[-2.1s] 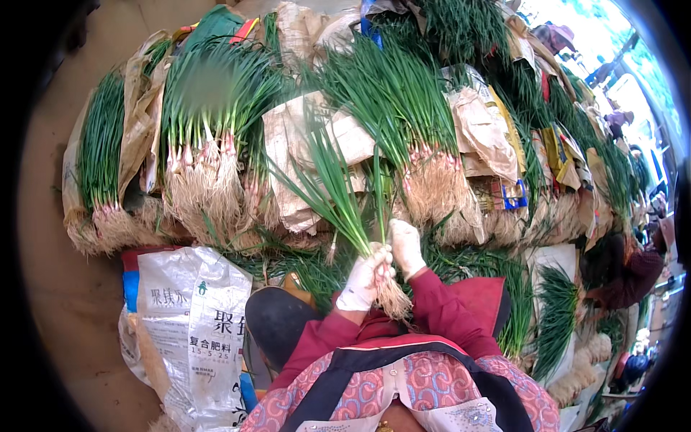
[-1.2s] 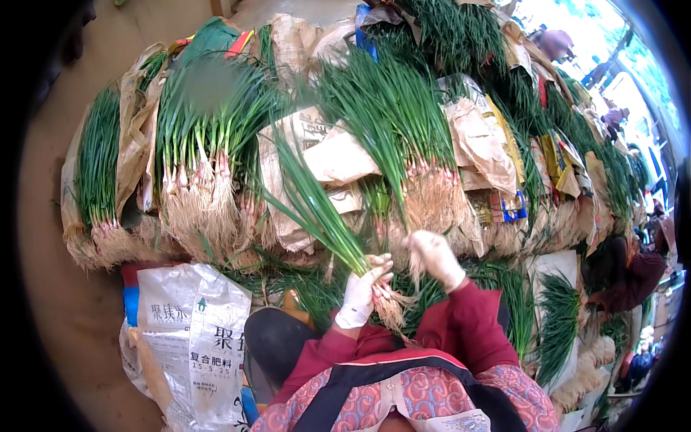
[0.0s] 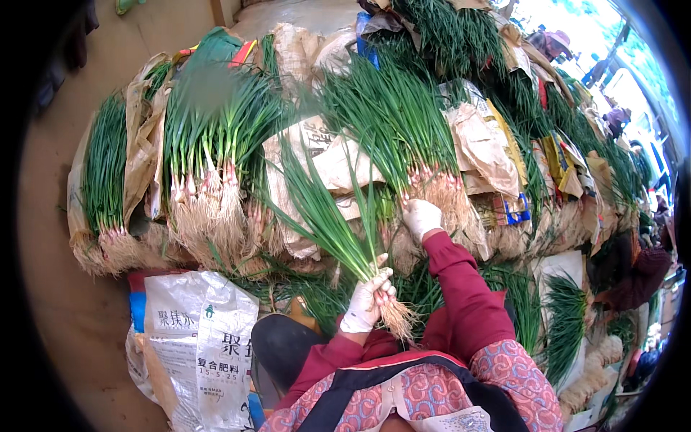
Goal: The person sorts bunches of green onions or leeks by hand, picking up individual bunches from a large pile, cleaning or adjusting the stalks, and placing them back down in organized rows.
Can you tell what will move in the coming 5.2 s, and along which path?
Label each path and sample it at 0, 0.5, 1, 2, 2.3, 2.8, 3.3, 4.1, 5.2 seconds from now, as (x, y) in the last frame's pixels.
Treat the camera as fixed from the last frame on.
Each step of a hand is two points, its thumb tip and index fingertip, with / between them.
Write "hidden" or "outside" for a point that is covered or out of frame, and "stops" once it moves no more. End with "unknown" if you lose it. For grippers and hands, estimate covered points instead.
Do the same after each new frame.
bunch of green onions: (345, 243) (345, 243) (350, 244) (352, 247) (351, 246) (354, 247) (347, 246) (355, 245) (367, 252)
left hand: (383, 275)/(384, 257) (383, 273)/(383, 256) (388, 273)/(388, 268) (390, 274)/(390, 259) (389, 274)/(389, 261) (391, 277)/(389, 269) (383, 278)/(381, 268) (391, 281)/(393, 273) (397, 291)/(394, 275)
right hand: (404, 208)/(411, 212) (399, 210)/(409, 212) (401, 283)/(401, 282) (413, 215)/(419, 217) (429, 215)/(430, 217) (395, 255)/(385, 267) (414, 217)/(420, 216) (398, 262)/(389, 272) (400, 275)/(402, 275)

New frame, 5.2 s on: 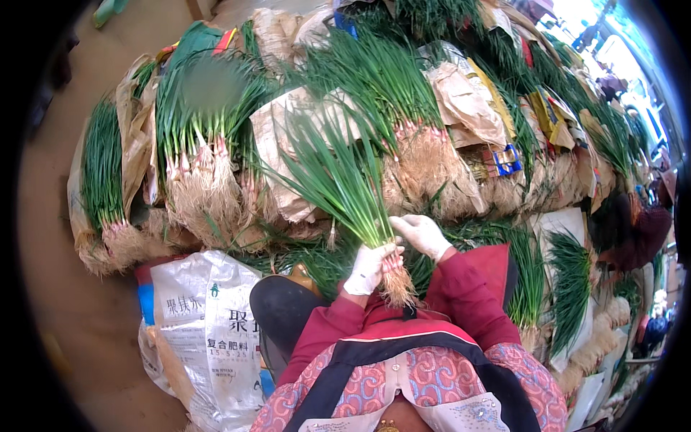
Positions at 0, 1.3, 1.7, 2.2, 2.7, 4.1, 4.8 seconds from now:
bunch of green onions: (358, 208) (338, 192) (340, 197) (341, 196) (342, 198) (343, 208) (341, 202)
loose pile of green onions: (391, 97) (390, 90) (391, 89) (394, 118) stops
left hand: (392, 244)/(388, 229) (380, 226)/(371, 204) (381, 227)/(371, 204) (385, 230)/(377, 210) (382, 230)/(375, 211) (378, 233)/(379, 234) (382, 229)/(381, 215)
right hand: (393, 228)/(395, 229) (406, 148)/(421, 124) (427, 146)/(433, 122) (436, 182)/(435, 176) (409, 172)/(413, 179) (397, 204)/(398, 213) (412, 169)/(411, 173)

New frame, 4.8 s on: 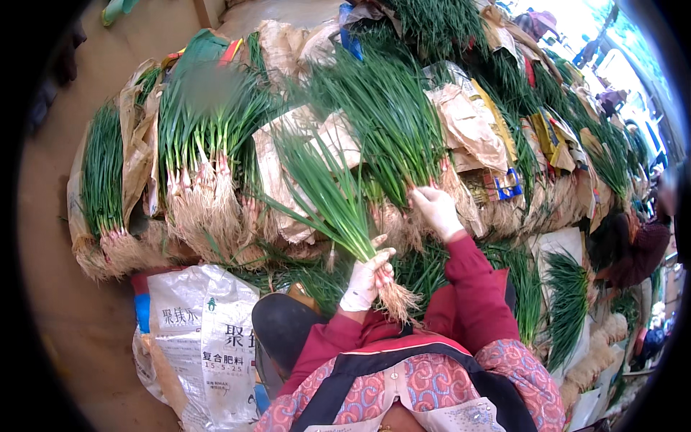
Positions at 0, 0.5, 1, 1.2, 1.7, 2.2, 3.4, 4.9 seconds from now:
bunch of green onions: (343, 225) (350, 229) (345, 235) (346, 233) (355, 228) (341, 229) (293, 253) (335, 240)
left hand: (384, 254)/(383, 239) (390, 261)/(386, 254) (382, 265)/(377, 260) (381, 261)/(377, 245) (392, 259)/(390, 243) (377, 258)/(374, 242) (329, 286)/(325, 269) (375, 274)/(373, 264)
right hand: (416, 194)/(414, 198) (387, 241)/(380, 250) (398, 252)/(404, 260) (408, 225)/(411, 224) (415, 232)/(419, 228) (415, 217)/(413, 222) (395, 319)/(393, 313) (394, 254)/(390, 265)

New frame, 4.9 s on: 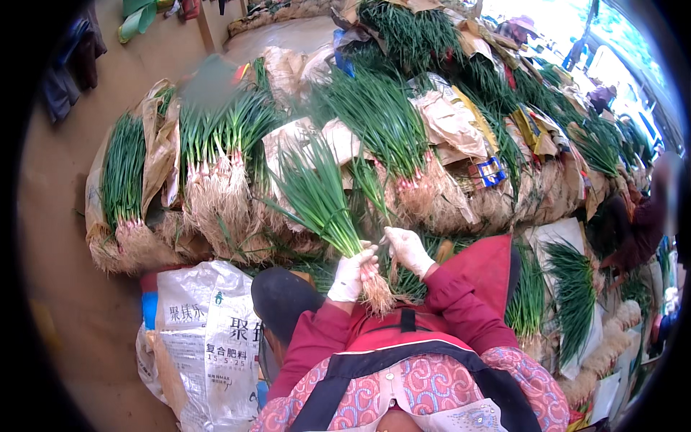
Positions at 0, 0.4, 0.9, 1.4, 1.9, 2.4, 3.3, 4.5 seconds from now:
bunch of green onions: (333, 221) (331, 221) (327, 226) (318, 220) (343, 206) (343, 210) (345, 214) (347, 218)
left hand: (369, 250)/(367, 244) (368, 254)/(365, 246) (361, 261)/(359, 253) (350, 249)/(349, 237) (375, 233)/(374, 223) (375, 236)/(374, 232) (377, 237)/(375, 228) (383, 242)/(382, 238)
right hand: (386, 231)/(384, 244) (396, 292)/(406, 291) (355, 217)/(356, 220) (402, 314)/(405, 314) (400, 190)/(404, 192) (387, 231)/(385, 237) (409, 187)/(411, 189) (378, 215)/(373, 223)

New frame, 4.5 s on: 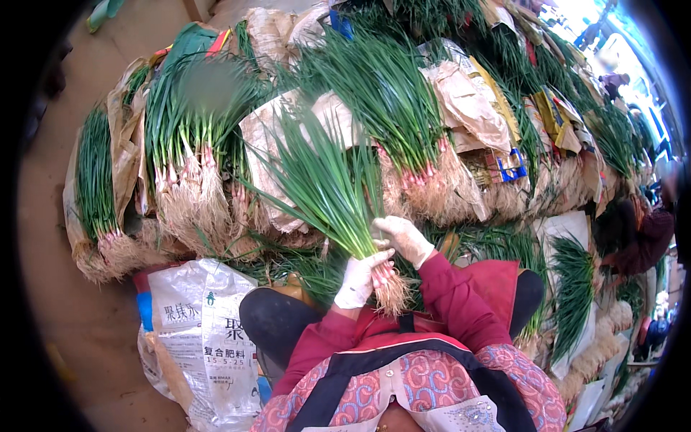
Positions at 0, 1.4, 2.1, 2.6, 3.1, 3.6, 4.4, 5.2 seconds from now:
left hand: (385, 253)/(384, 246) (375, 248)/(374, 228) (377, 249)/(375, 232) (375, 251)/(374, 239) (380, 255)/(375, 245) (381, 262)/(375, 252) (380, 253)/(379, 239) (376, 251)/(375, 234)
right hand: (380, 219)/(374, 225) (432, 162)/(437, 161) (419, 182)/(406, 192) (404, 216)/(412, 220) (377, 228)/(370, 236) (405, 220)/(409, 229) (418, 202)/(418, 208) (420, 173)/(425, 175)

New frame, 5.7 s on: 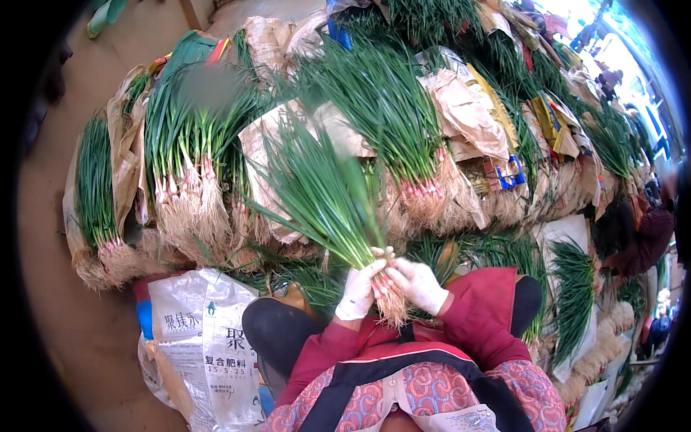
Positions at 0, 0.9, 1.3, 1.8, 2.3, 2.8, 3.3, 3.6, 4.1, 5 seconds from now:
right hand: (390, 271)/(389, 268) (410, 194)/(416, 196) (403, 243)/(403, 245) (375, 239)/(372, 247) (378, 249)/(386, 252) (433, 182)/(437, 183) (432, 206)/(431, 209) (399, 252)/(394, 256) (374, 239)/(376, 248) (434, 213)/(438, 211)

